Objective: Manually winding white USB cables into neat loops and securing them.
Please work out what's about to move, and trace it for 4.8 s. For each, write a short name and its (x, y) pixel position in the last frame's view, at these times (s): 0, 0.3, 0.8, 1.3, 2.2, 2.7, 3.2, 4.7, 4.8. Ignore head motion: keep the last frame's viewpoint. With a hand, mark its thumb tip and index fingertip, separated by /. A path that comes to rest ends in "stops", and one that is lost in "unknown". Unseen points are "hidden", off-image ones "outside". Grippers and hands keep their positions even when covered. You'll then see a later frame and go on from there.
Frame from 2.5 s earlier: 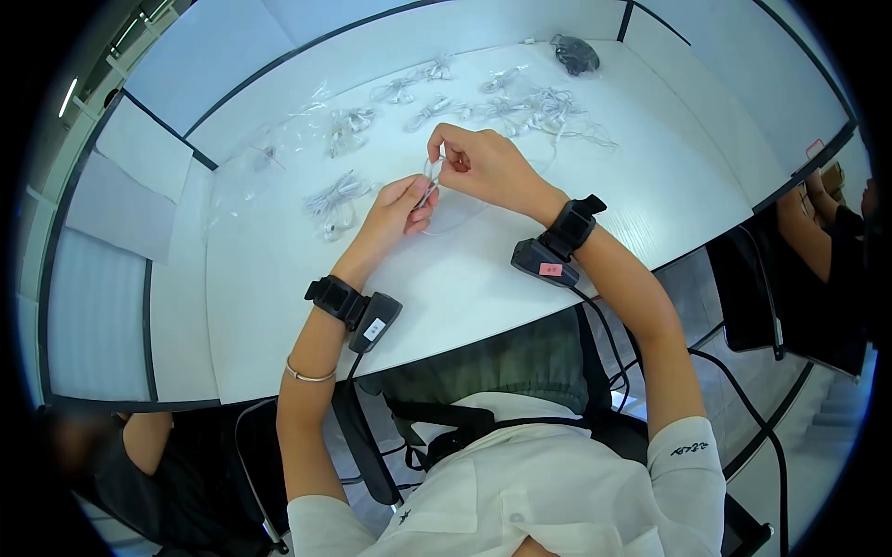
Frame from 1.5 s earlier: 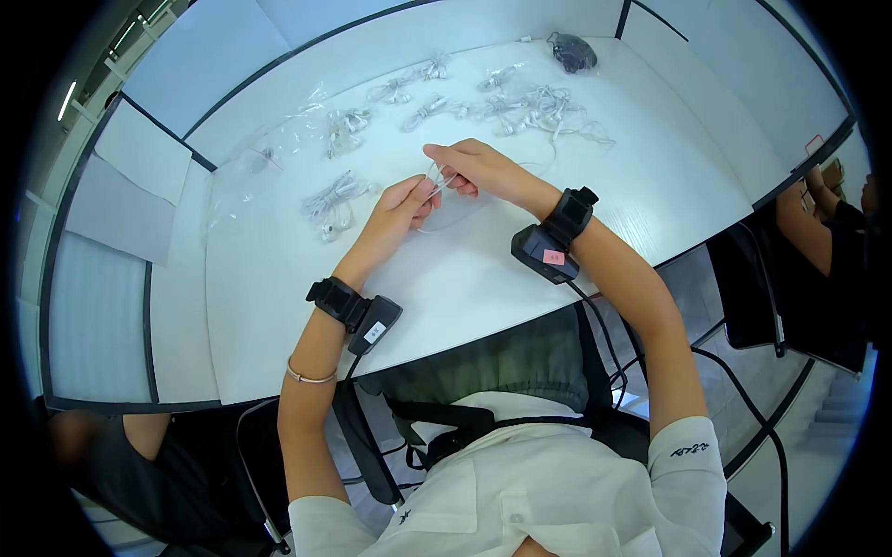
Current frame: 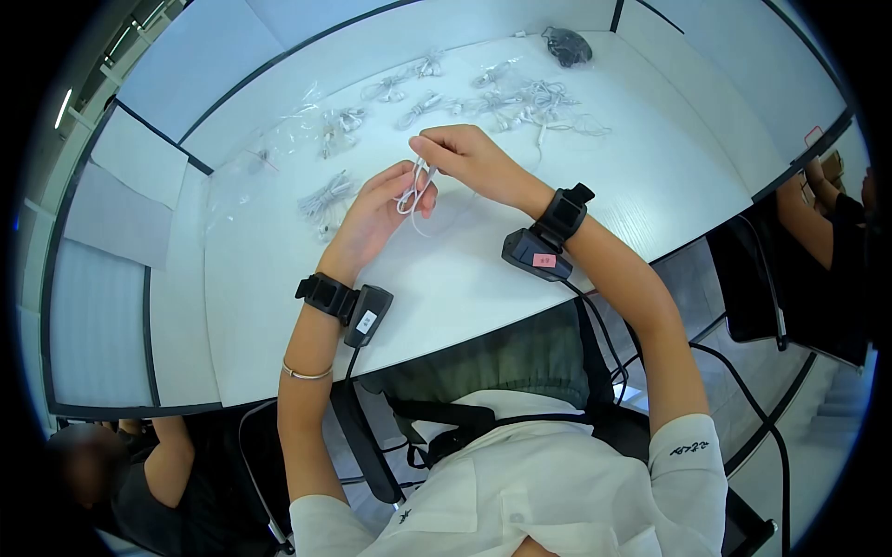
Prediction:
white cable: (415, 185) (420, 180) (429, 153) (419, 153) (417, 173) (409, 172) (411, 171) (420, 175) (421, 178)
left hand: (411, 173)/(420, 188) (406, 177)/(422, 193) (404, 179)/(426, 186) (409, 171)/(410, 172) (400, 166)/(419, 160) (390, 171)/(401, 159) (399, 177)/(402, 162) (410, 176)/(432, 190) (411, 175)/(435, 192)
right hand: (417, 143)/(436, 167) (420, 137)/(444, 158) (440, 116)/(460, 143) (433, 122)/(461, 146) (429, 141)/(452, 155) (423, 157)/(452, 166) (425, 153)/(455, 161) (427, 146)/(446, 163) (427, 146)/(447, 162)

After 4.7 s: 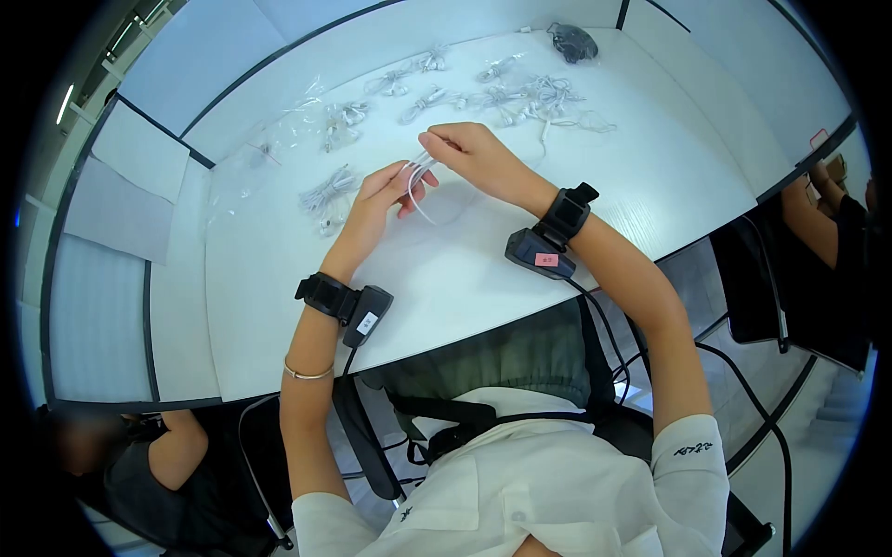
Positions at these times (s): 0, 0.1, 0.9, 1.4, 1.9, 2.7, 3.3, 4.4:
white cable: (420, 168) (420, 172) (416, 179) (434, 166) (437, 164) (400, 146) (367, 163) (399, 163)
left hand: (409, 169)/(431, 184) (410, 168)/(434, 186) (407, 172)/(425, 190) (420, 167)/(419, 199) (430, 166)/(421, 202) (391, 151)/(399, 175) (365, 157)/(375, 169) (394, 156)/(417, 173)
right hand: (427, 139)/(446, 157) (427, 139)/(447, 155) (421, 150)/(448, 157) (431, 136)/(458, 158) (430, 134)/(459, 157) (411, 157)/(413, 144) (415, 212)/(424, 205) (409, 182)/(413, 177)

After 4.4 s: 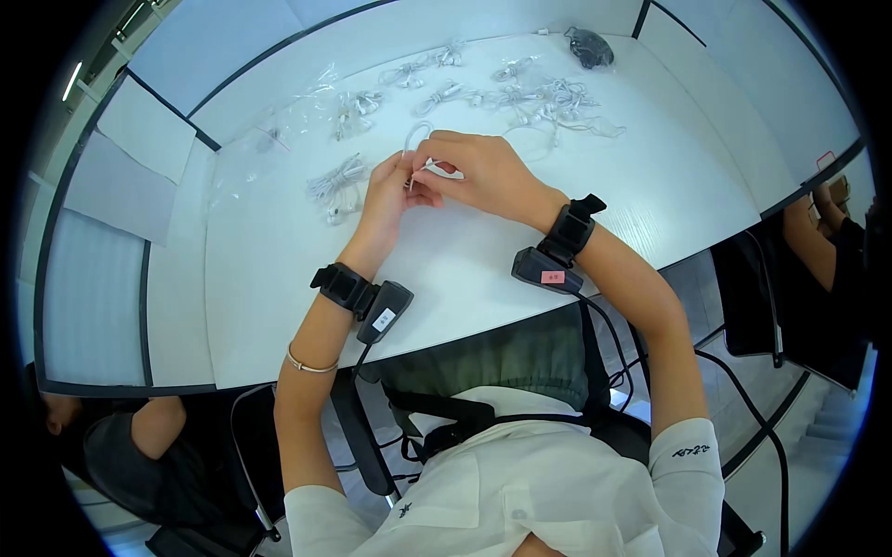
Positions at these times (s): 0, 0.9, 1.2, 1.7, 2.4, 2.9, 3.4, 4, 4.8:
white cable: (415, 156) (427, 164) (432, 160) (438, 162) (443, 162) (441, 164) (423, 148) (425, 144) (437, 155)
left hand: (409, 148)/(431, 168) (418, 161)/(421, 179) (422, 169)/(416, 185) (423, 157)/(421, 186) (429, 162)/(427, 192) (426, 172)/(417, 188) (411, 156)/(404, 176) (414, 147)/(414, 181) (429, 161)/(434, 191)
right hand: (425, 176)/(429, 171) (431, 172)/(439, 159) (436, 174)/(430, 153) (436, 168)/(445, 160) (451, 151)/(452, 140) (463, 155)/(457, 139) (445, 153)/(453, 159) (442, 133)/(444, 137) (452, 147)/(447, 139)

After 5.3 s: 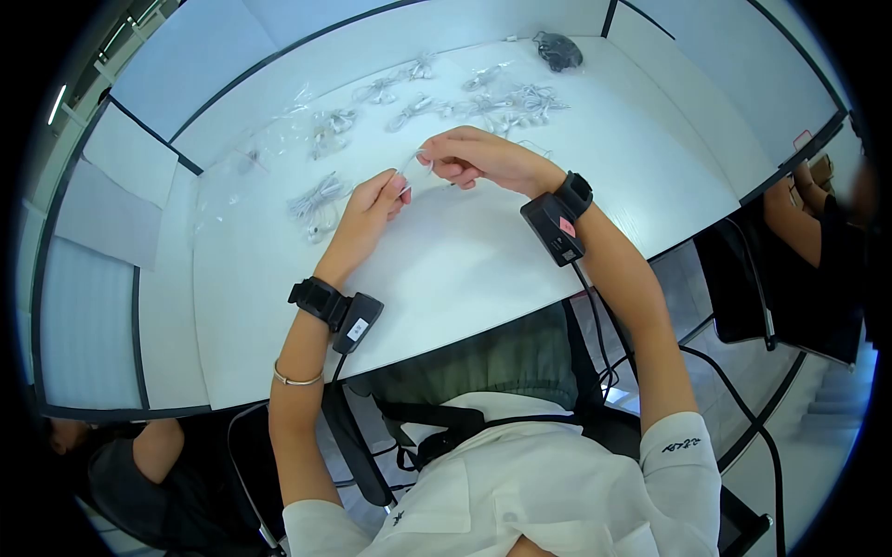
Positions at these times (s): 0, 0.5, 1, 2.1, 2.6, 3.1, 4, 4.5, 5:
white cable: (410, 170) (421, 178) (409, 162) (367, 169) (395, 182) (405, 180) stops
left hand: (401, 175)/(405, 204) (416, 180)/(430, 208) (406, 170)/(407, 200) (360, 159)/(377, 175) (398, 176)/(406, 192) (404, 179)/(402, 202) (396, 180)/(398, 205) (408, 186)/(405, 204) (412, 197)/(406, 204)
right hand: (428, 149)/(440, 172) (409, 151)/(440, 166) (407, 144)/(423, 152) (392, 198)/(394, 192) (404, 175)/(410, 166) (413, 169)/(423, 165) (412, 177)/(418, 169) stops

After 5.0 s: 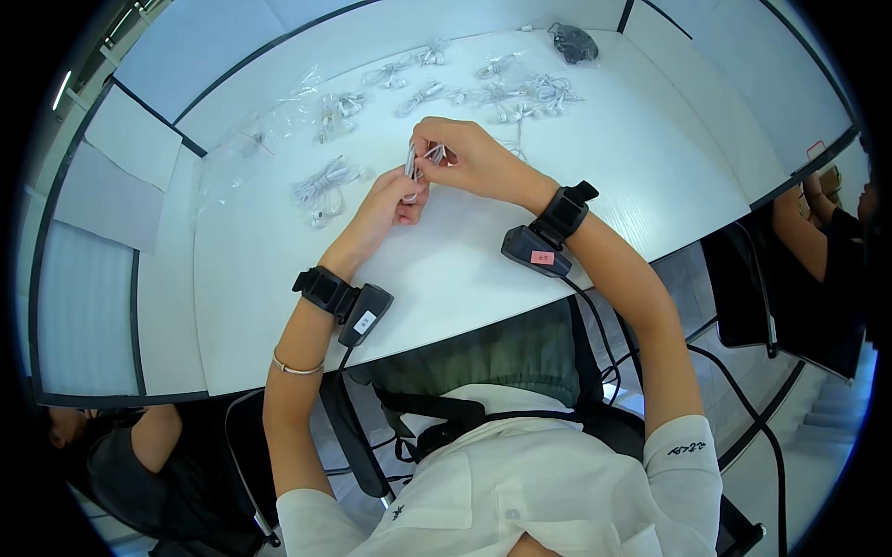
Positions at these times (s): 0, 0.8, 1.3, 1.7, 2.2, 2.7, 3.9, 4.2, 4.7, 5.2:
white cable: (413, 168) (409, 170) (409, 171) (408, 167) (406, 155) (381, 141) (393, 146) (399, 146) (422, 162) (427, 176)
left hand: (421, 184)/(414, 191) (414, 185)/(420, 189) (412, 181)/(410, 190) (417, 164)/(413, 190) (406, 158)/(399, 186) (378, 147)/(380, 177) (394, 147)/(402, 174) (401, 148)/(408, 175) (414, 169)/(402, 191) (424, 167)/(409, 202)
right hand: (425, 166)/(434, 158) (423, 166)/(429, 157) (424, 165)/(433, 155) (422, 160)/(427, 155) (421, 146)/(421, 134) (440, 133)/(444, 121) (413, 144)/(418, 140) (414, 146)/(421, 138) (405, 156)/(403, 156) (416, 143)/(425, 163)

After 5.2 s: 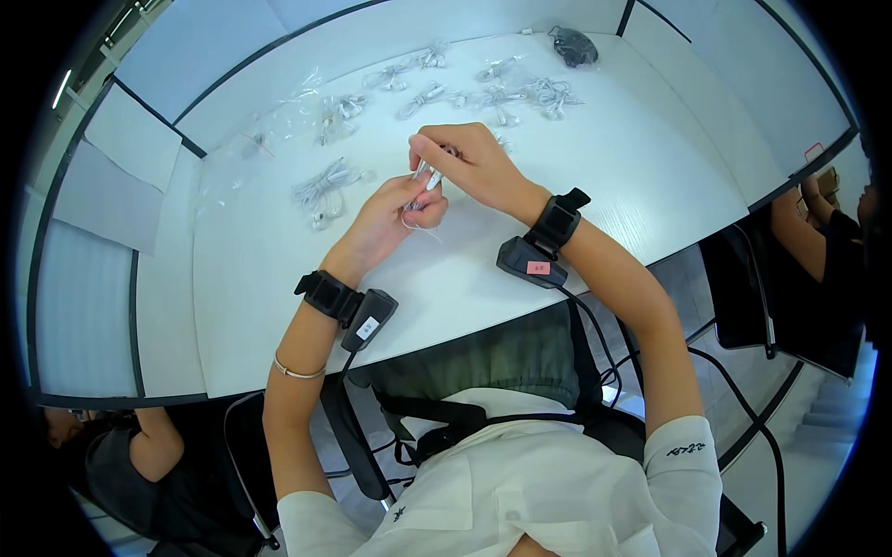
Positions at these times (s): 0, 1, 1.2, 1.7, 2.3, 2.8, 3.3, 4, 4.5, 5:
white cable: (429, 178) (439, 189) (432, 164) (426, 156) (417, 150) (418, 152) (431, 160) stops
left hand: (426, 169)/(412, 204) (438, 166)/(437, 205) (423, 162)/(421, 197) (417, 159)/(418, 189) (412, 157)/(412, 183) (413, 163)/(409, 181) (426, 173)/(414, 182) (424, 170)/(421, 173) (423, 164)/(428, 187) (423, 163)/(421, 193)
right hand: (420, 145)/(427, 166) (419, 144)/(440, 162) (425, 133)/(432, 144) (428, 139)/(427, 148) (424, 140)/(426, 150) (432, 160)/(438, 164) (424, 132)/(455, 169) (416, 147)/(439, 168) (416, 148)/(448, 160) (414, 144)/(442, 167)

